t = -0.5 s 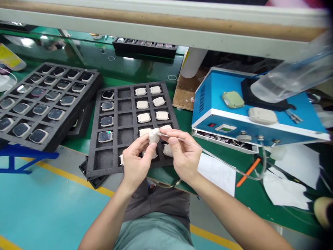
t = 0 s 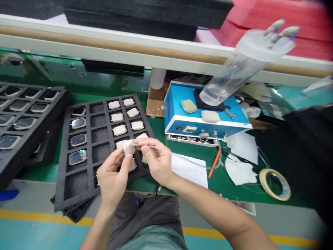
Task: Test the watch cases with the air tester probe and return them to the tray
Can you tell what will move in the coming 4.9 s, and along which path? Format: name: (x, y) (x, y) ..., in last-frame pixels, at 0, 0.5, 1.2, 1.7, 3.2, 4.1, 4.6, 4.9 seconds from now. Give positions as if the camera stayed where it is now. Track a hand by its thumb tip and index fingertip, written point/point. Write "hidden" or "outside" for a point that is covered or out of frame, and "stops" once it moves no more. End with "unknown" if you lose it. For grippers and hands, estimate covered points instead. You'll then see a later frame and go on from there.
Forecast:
beige watch case: (129, 147) (128, 147) (128, 147) (128, 147) (129, 148) (128, 148) (127, 148) (103, 150)
air tester probe with clear tube: (143, 145) (143, 145) (143, 145) (143, 145) (143, 145) (143, 145) (140, 146) (140, 153)
left hand: (133, 154)/(127, 146) (133, 153)/(125, 145) (132, 153)/(125, 145) (132, 153)/(125, 145) (132, 154)/(126, 145) (132, 153)/(126, 145) (133, 153)/(128, 146) (98, 157)/(106, 144)

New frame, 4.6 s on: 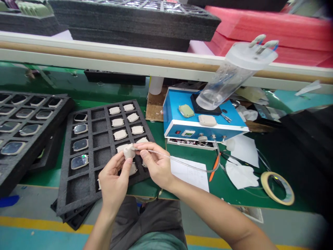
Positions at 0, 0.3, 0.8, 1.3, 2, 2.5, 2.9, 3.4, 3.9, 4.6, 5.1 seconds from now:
beige watch case: (130, 151) (104, 154) (106, 156) stops
beige watch case: (80, 161) (80, 161) (89, 163) (116, 153) (132, 155) (135, 154) (135, 154) (135, 153) stops
air tester probe with clear tube: (143, 149) (143, 156) (141, 157) (145, 156) (141, 153) (142, 152) (142, 152) stops
left hand: (135, 156)/(131, 149) (103, 159)/(109, 147) (84, 172)/(89, 161) (106, 161)/(103, 147) (131, 158)/(127, 150) stops
right hand: (143, 150)/(139, 150) (146, 155)/(142, 154) (143, 157)/(140, 155) (145, 154)/(142, 153) (145, 155)/(141, 153) (146, 154)/(141, 151) stops

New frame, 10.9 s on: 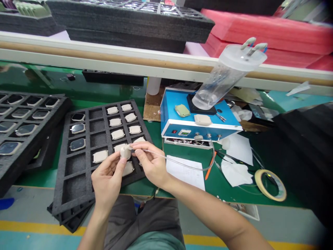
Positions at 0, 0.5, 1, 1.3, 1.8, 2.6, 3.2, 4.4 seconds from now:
beige watch case: (125, 152) (125, 152) (125, 152) (125, 152) (125, 152) (122, 158) (123, 165) (95, 163)
air tester probe with clear tube: (138, 149) (138, 149) (138, 149) (138, 149) (138, 150) (137, 156) (137, 160) (137, 138)
left hand: (128, 158)/(122, 151) (127, 158)/(122, 151) (128, 157)/(122, 151) (127, 157)/(122, 151) (128, 157)/(122, 151) (125, 160)/(120, 153) (130, 168)/(121, 161) (102, 162)/(102, 159)
right hand: (136, 150)/(131, 150) (136, 150)/(131, 150) (136, 150)/(131, 150) (136, 150)/(131, 151) (136, 150)/(131, 151) (128, 159)/(128, 152) (126, 167)/(131, 154) (133, 139)/(131, 135)

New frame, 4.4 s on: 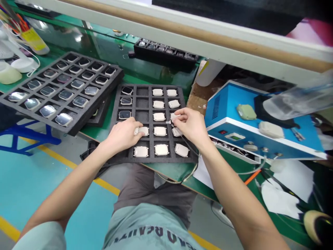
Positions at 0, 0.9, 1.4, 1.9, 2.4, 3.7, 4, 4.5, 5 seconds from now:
beige watch case: (144, 131) (155, 131) (144, 131) hidden hidden hidden (143, 127) stops
beige watch case: (136, 131) (139, 132) (135, 127) (154, 132) (159, 131) (149, 130) (166, 131) (168, 128) (172, 130)
air tester probe with clear tube: (180, 121) (171, 135) (177, 129) (176, 135) (179, 135) (226, 130) (188, 116) (186, 128) (187, 130)
left hand: (143, 132)/(142, 130) (157, 135)/(153, 131) (143, 131)/(144, 129) (158, 122)/(155, 123) (167, 128)/(158, 127) (158, 130)/(149, 125) (170, 132)/(164, 122) (171, 132)/(165, 122) (174, 136)/(171, 125)
right hand: (175, 121)/(174, 116) (160, 133)/(162, 130) (171, 125)/(179, 124) (167, 133)/(172, 132) (167, 135)/(169, 134) (257, 141)/(253, 137) (193, 122)/(190, 116) (198, 130)/(192, 128) (190, 132)/(185, 129)

